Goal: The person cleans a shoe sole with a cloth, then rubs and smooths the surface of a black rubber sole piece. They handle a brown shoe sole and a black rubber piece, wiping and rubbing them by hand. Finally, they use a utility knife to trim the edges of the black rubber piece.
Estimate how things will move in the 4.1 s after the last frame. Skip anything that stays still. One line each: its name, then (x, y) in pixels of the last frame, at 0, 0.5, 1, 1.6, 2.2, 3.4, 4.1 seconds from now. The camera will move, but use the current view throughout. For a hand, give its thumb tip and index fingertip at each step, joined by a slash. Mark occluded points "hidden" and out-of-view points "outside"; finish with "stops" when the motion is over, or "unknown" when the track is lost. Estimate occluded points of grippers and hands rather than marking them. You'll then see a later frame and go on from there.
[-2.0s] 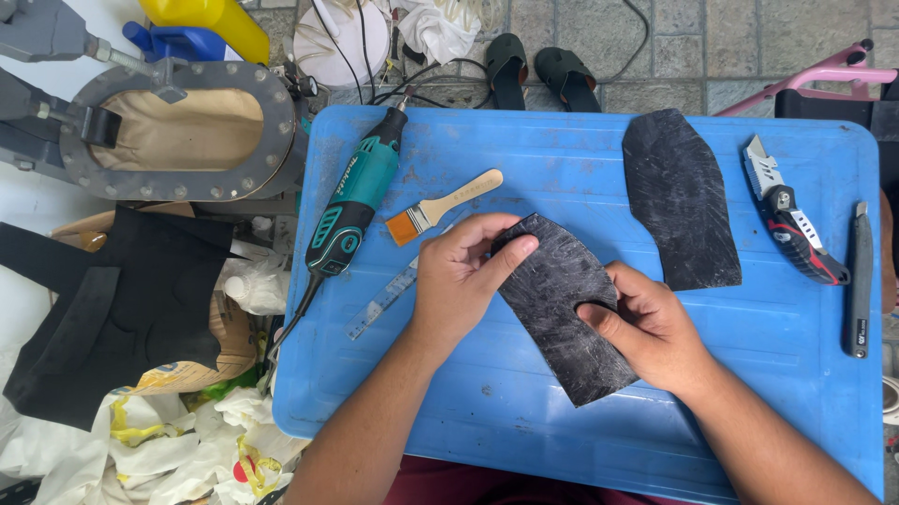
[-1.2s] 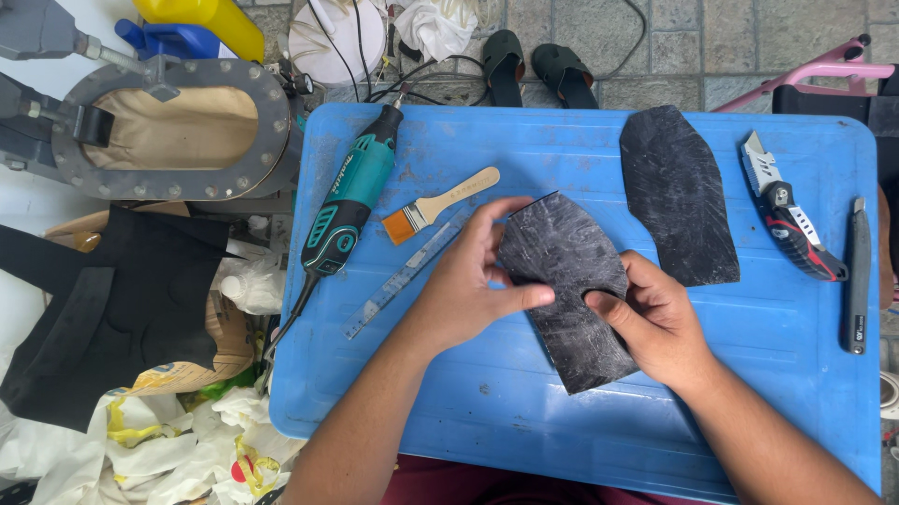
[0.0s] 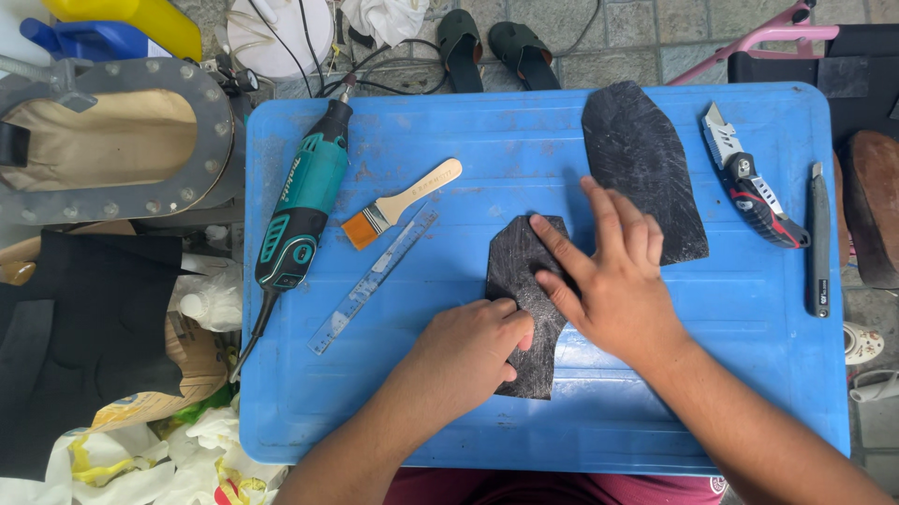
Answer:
black rubber half-sole piece: (528, 302) (524, 302) (524, 304) (524, 304) (524, 303) (530, 323) (541, 322)
left hand: (512, 374)/(514, 348) (512, 374)/(515, 348) (512, 375)/(515, 350) (514, 377)/(514, 350) (514, 377)/(513, 351) (506, 288)/(485, 260) (520, 291)/(491, 255)
right hand: (537, 281)/(534, 227) (531, 290)/(533, 240) (530, 285)/(537, 225) (528, 283)/(534, 228) (529, 281)/(536, 222) (562, 286)/(593, 209) (588, 297)/(625, 232)

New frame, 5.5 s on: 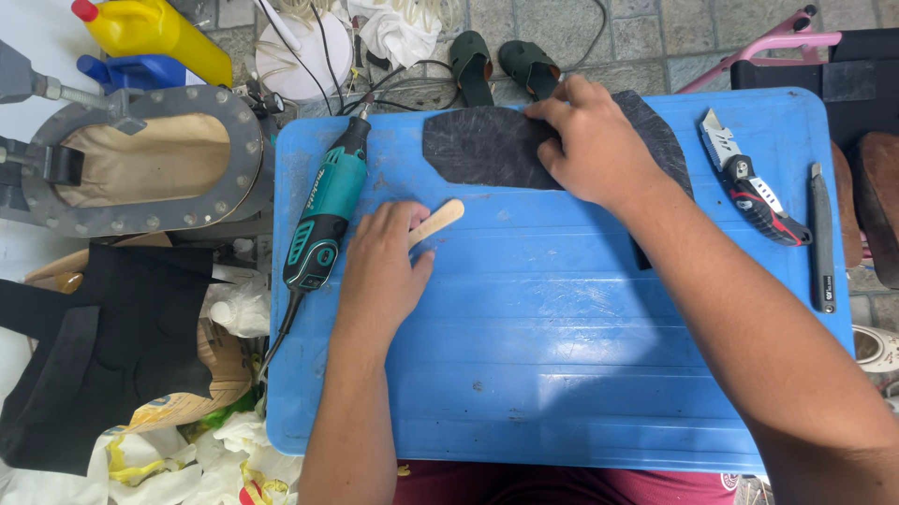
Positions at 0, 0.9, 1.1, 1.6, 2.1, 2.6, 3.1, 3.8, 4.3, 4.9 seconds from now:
black rubber half-sole piece: (503, 146) (509, 150) (509, 150) (509, 150) (509, 150) (509, 150) (518, 156) (553, 153) (581, 181) (582, 178)
black rubber half-sole piece: (657, 151) (700, 155) (696, 157) (693, 184) outside (774, 42) (756, 60) (812, 53) (804, 61) (804, 61)
shoe with brown sole: (844, 203) (844, 203) (844, 203) (844, 203) (844, 203) (844, 203) (844, 203) (844, 203) (853, 165) (851, 195)
left hand: (432, 254)/(424, 216) (476, 238)/(459, 202) (473, 227)/(456, 201) (478, 225)/(465, 202) (473, 227)/(457, 196) (447, 171)/(357, 128) (509, 156)/(395, 100) (543, 162)/(451, 80) (586, 180)/(528, 83) (576, 209)/(515, 115)
right hand: (546, 150)/(532, 105) (603, 237)/(666, 162) (618, 243)/(689, 167) (652, 265)/(722, 169) outside (747, 95)/(824, 26) (742, 119)/(820, 53) (785, 112)/(873, 59) (777, 211)/(879, 166) (804, 267)/(887, 222)

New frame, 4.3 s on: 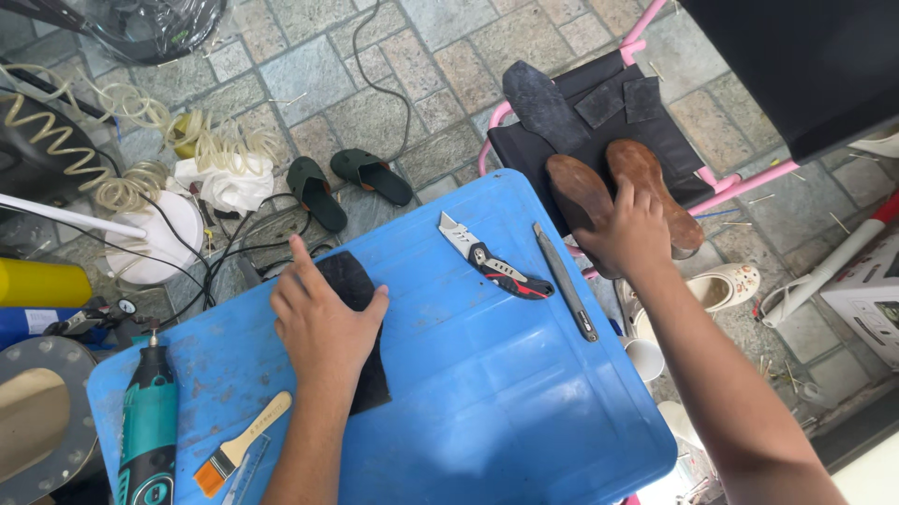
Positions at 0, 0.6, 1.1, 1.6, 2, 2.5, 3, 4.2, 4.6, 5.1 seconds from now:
black rubber half-sole piece: (351, 320) (353, 314) (359, 310) (501, 257) (569, 228) (538, 88) (501, 127) (500, 127) (505, 125) (506, 113)
shoe with brown sole: (584, 201) (593, 217) (604, 209) stops
left hand: (384, 292)/(284, 241) (388, 320)/(288, 270) (399, 307)/(280, 258) (543, 251)/(405, 190) (526, 164)/(465, 170) (513, 130)/(440, 97) (441, 352)/(409, 302) stops
right hand: (575, 235)/(626, 175) (620, 270)/(657, 213) (621, 264)/(669, 212) (573, 279)/(526, 247) (575, 221)/(556, 196) (547, 159)/(593, 32) (510, 165)/(521, 95) (511, 170)/(526, 98) (513, 167)/(541, 102) (505, 163)/(533, 114)

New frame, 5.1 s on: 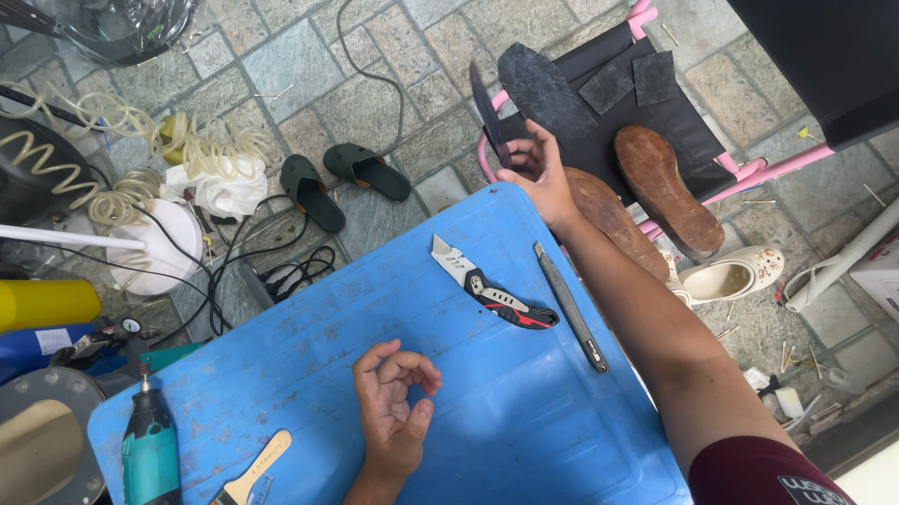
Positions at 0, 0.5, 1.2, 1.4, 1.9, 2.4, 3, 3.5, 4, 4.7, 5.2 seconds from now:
black rubber half-sole piece: (494, 123) (505, 133) (512, 146) (513, 148) (495, 145) stops
shoe with brown sole: (612, 220) (612, 220) (612, 220) (612, 220) (612, 220) (612, 220) (610, 226) (625, 202) stops
left hand: (429, 397)/(395, 344) (430, 398)/(397, 344) (429, 399)/(401, 345) (427, 400)/(400, 345) (419, 397)/(393, 343) (421, 396)/(398, 348) (424, 391)/(406, 347) (423, 402)/(407, 355) (428, 413)/(409, 370) (434, 374)/(429, 357) outside
right hand: (497, 176)/(526, 120) (508, 176)/(546, 116) (512, 190)/(552, 127) (517, 195)/(559, 128) (657, 250)/(724, 196) (671, 229)/(732, 179) (599, 274)/(656, 207) (640, 141)/(676, 115) (635, 103)/(698, 43) (639, 104)/(687, 46) (496, 390)/(486, 360)

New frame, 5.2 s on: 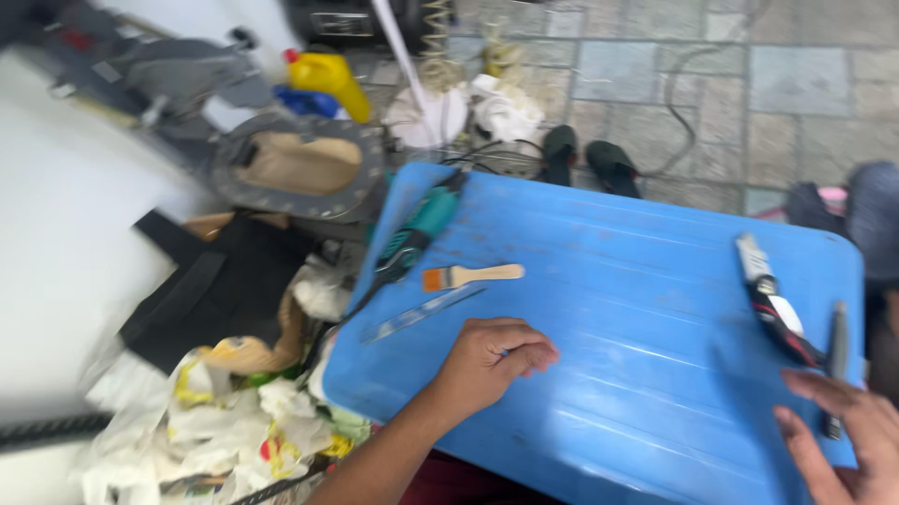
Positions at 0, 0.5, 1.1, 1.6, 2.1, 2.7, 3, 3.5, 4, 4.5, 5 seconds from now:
curved black rubber scrap: hidden hidden hidden hidden hidden (200, 306) (190, 312) (544, 355) (659, 329) (651, 333) (639, 335)
red and black folding utility knife: (773, 303) (773, 303) (773, 303) (773, 303) (773, 303) (773, 303) (773, 303) (773, 303) (773, 303) (839, 278) (744, 329)
left hand: (542, 353)/(554, 347) (307, 373)/(312, 355) (234, 347)/(237, 339) (233, 285)/(217, 288) (225, 289)/(207, 292) (189, 314)/(184, 309) (198, 348)/(199, 332) (510, 368)/(515, 322) (628, 368)/(640, 311) (613, 356)/(635, 301) (590, 330)/(630, 300)
right hand: (777, 406)/(796, 378) (519, 393)/(518, 366) (465, 341)/(460, 322) (475, 338)/(469, 323) (476, 347)/(470, 332) (477, 342)/(471, 328) (464, 344)/(457, 329) (587, 347)/(586, 323) (730, 333)/(747, 315) (823, 292)/(857, 264) (754, 306)/(725, 301)

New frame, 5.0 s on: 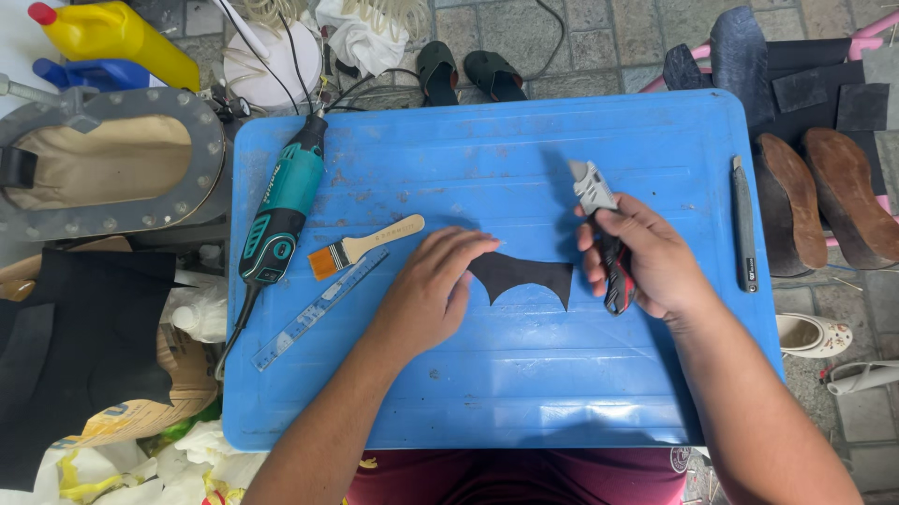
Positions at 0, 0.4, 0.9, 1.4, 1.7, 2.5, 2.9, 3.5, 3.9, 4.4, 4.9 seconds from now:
curved black rubber scrap: (517, 276) (514, 273) (512, 273) (510, 277) (512, 276) (514, 273) (514, 270) (506, 270) (490, 271) (463, 281) (461, 279)
red and black folding utility knife: (605, 236) (579, 264) (559, 303) (552, 301) (548, 302) (545, 301) (556, 313) (602, 235) (602, 243) (602, 243) (565, 276)
left hand: (473, 287)/(498, 246) (527, 307)/(497, 249) (515, 327)/(498, 268) (511, 324)/(494, 270) (511, 322)/(496, 271) (510, 317)/(491, 274) (509, 317)/(491, 273) (500, 304)/(484, 274) (496, 295)/(483, 276) (482, 290)/(474, 266) (478, 284)/(473, 268)
right hand: (605, 213)/(582, 215) (568, 267)/(568, 270) (544, 313)/(560, 301) (539, 313)/(556, 303) (536, 313)/(554, 307) (538, 314)/(556, 311) (550, 330)/(565, 320) (599, 262)/(608, 230) (512, 314)/(491, 246) (519, 283)/(532, 254) (548, 281)/(548, 260)

